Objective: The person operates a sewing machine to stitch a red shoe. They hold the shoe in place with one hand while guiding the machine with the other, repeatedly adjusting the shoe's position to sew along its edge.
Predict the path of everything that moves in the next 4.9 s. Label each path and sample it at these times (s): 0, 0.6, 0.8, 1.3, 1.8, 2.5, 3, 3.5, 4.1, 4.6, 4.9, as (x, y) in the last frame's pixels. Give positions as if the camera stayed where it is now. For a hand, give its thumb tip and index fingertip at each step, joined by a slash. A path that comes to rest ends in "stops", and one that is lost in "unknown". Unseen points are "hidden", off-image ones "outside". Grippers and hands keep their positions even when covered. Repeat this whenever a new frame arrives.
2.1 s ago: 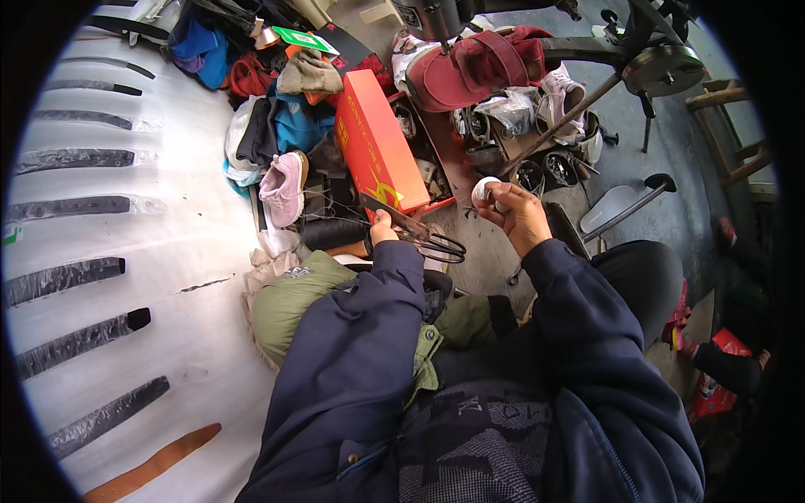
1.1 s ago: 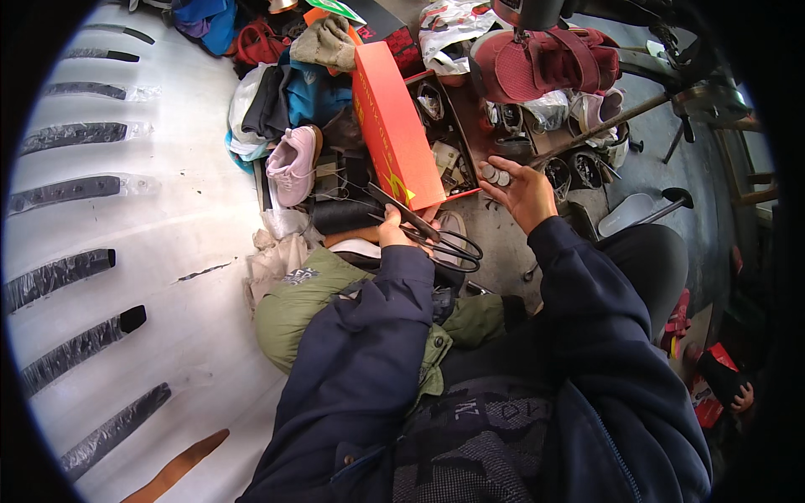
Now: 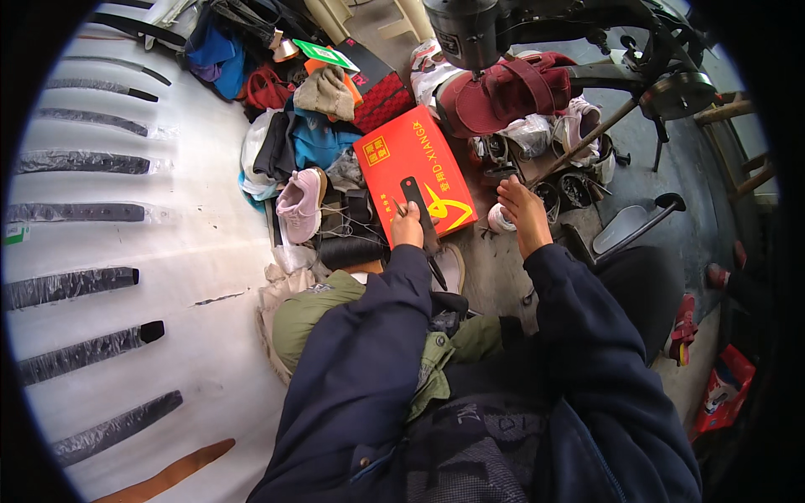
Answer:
large black-handled scissors: (426, 230) (385, 151) (386, 150) (390, 148) (399, 142) stops
left hand: (410, 200)/(417, 208) (388, 150)/(382, 153) (397, 149)/(382, 143) (396, 73)/(390, 65) (448, 89)/(440, 75) (469, 103)/(453, 79) (469, 102)/(455, 84) (471, 100)/(456, 81) (456, 96)/(449, 84) (445, 96)/(432, 70) (452, 93)/(448, 86)
right hand: (514, 176)/(502, 183) (535, 206)/(519, 210) (547, 211)/(531, 213) (576, 199)/(560, 195) (675, 138)/(668, 129) (655, 129)/(654, 139) (699, 103)/(696, 117) (665, 127)/(662, 139) (687, 128)/(685, 128) (644, 133)/(647, 145) (647, 127)/(646, 143)

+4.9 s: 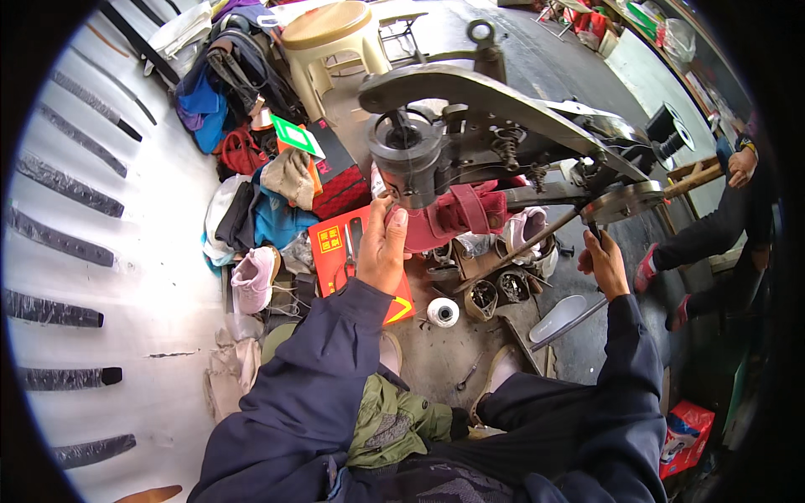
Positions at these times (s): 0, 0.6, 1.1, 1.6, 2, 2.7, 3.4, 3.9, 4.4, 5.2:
left hand: (400, 211)/(400, 198) (401, 207)/(404, 206) (400, 205)/(402, 203) (396, 204)/(399, 195) (397, 204)/(402, 195) (402, 202)/(395, 182) (399, 208)/(390, 188) (397, 206)/(391, 190) (395, 204)/(389, 190) (409, 224)/(382, 182)
right hand: (589, 230)/(586, 243) (616, 221)/(615, 232) (648, 207)/(645, 215) (653, 200)/(647, 214) (590, 229)/(588, 233) (589, 232)/(588, 240) (612, 217)/(610, 227) (600, 228)/(601, 238) (643, 212)/(640, 218) (588, 228)/(588, 239)

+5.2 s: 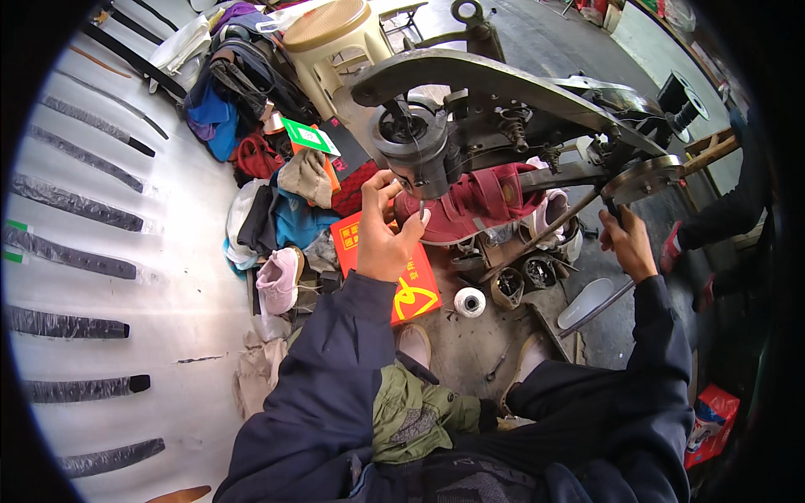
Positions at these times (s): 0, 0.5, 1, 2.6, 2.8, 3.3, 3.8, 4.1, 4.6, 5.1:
sewing machine hand crank wheel: (642, 180) (643, 180) (644, 179) (647, 180) (646, 179) (652, 179) (652, 178) (653, 178) (656, 178) (664, 176)
left hand: (426, 215)/(396, 175) (420, 213)/(415, 181) (451, 215)/(431, 176) (445, 224)/(427, 190) (445, 226)/(423, 189) (454, 223)/(409, 161) (424, 198)/(414, 172) (429, 200)/(434, 184) (429, 206)/(429, 181) (434, 208)/(431, 184)
right hand: (609, 209)/(611, 220) (640, 201)/(639, 207) (608, 210)/(607, 220) (650, 195)/(647, 200) (615, 209)/(612, 211) (652, 200)/(651, 203) (619, 206)/(620, 219) (663, 179)/(661, 188) (630, 207)/(631, 216) (648, 199)/(648, 205)

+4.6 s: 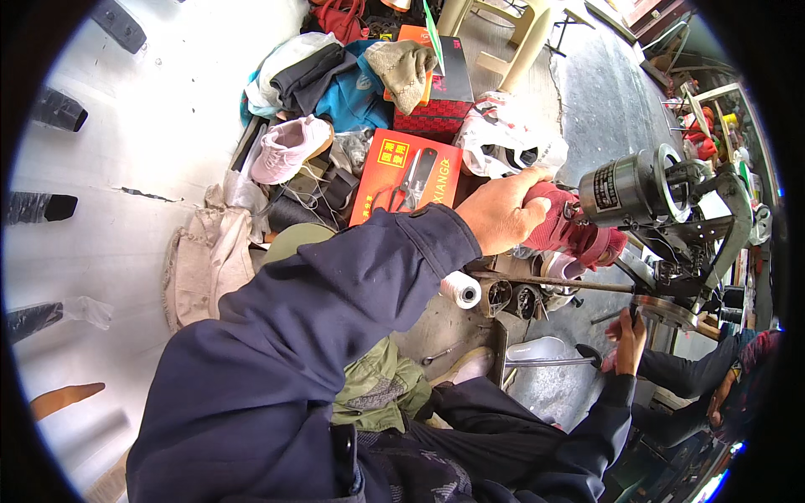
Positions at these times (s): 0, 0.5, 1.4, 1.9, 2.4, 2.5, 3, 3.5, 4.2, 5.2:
left hand: (546, 205)/(549, 179) (557, 214)/(552, 185) (559, 198)/(554, 177) (556, 205)/(548, 178) (555, 207)/(545, 175) (555, 209)/(545, 176) (549, 211)/(543, 176) (552, 219)/(546, 168) (549, 231)/(546, 197) (540, 237)/(540, 187)
right hand: (632, 313)/(626, 319) (642, 316)/(638, 320) (681, 328)/(676, 330) (676, 323)/(671, 323) (648, 316)/(642, 319) (677, 324)/(671, 325) (649, 316)/(643, 320) (628, 312)/(623, 321) (665, 328)/(662, 328) (678, 326)/(674, 325)

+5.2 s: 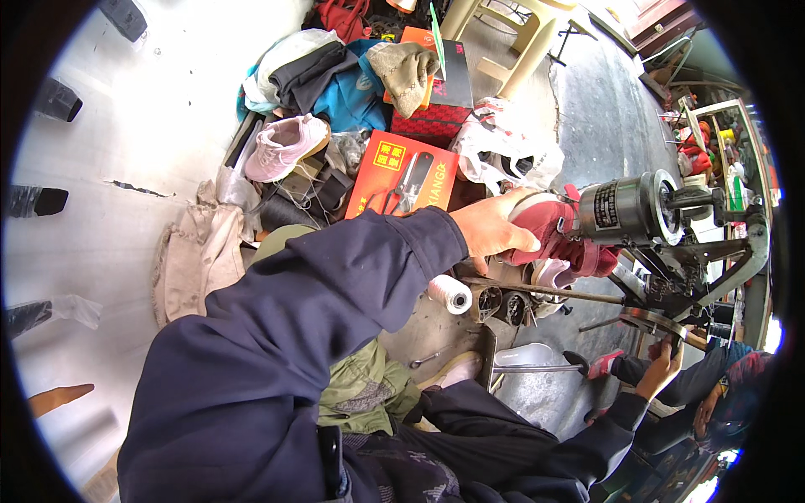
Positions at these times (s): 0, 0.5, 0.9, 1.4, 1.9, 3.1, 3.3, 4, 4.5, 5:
left hand: (536, 248)/(537, 198) (534, 251)/(532, 192) (529, 251)/(532, 191) (524, 250)/(535, 186) (521, 251)/(537, 186) (542, 251)/(532, 203) (542, 214)/(536, 198) (539, 220)/(547, 196) (538, 224)/(545, 193) (538, 229)/(548, 194)
right hand: (666, 337)/(663, 336) (646, 330)/(643, 330) (623, 326)/(620, 328) (639, 333)/(637, 334) (663, 338)/(660, 339) (669, 338)/(666, 339) (647, 335)/(645, 338) (632, 332)/(630, 334) (653, 339)/(653, 337) (665, 339)/(663, 338)

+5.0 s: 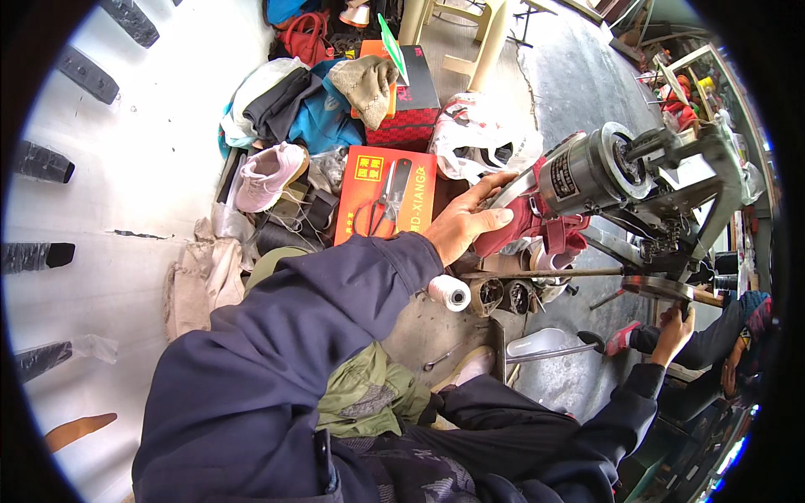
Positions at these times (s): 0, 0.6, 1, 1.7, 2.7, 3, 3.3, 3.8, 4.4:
dark red strap shoe: (526, 218) (526, 218) (525, 219) (534, 222) (536, 222) (531, 222) (526, 220) (531, 219) (547, 224)
sewing machine hand crank wheel: (658, 288) (658, 289) (659, 288) (655, 286) (651, 286) (651, 283) (655, 284) (643, 280) (650, 283)
left hand: (511, 213)/(518, 177) (512, 216)/(519, 176) (511, 217)/(519, 177) (509, 218)/(519, 179) (512, 233)/(513, 180) (501, 220)/(503, 175) (496, 216)/(496, 180) (496, 196)/(491, 163) (546, 239)/(536, 159)
right hand: (676, 303)/(674, 302) (675, 302)/(672, 302) (626, 293)/(621, 296) (611, 290)/(610, 295) (669, 305)/(670, 299) (610, 293)/(611, 288) (660, 295)/(659, 287) (638, 297)/(639, 295) (607, 290)/(608, 293)

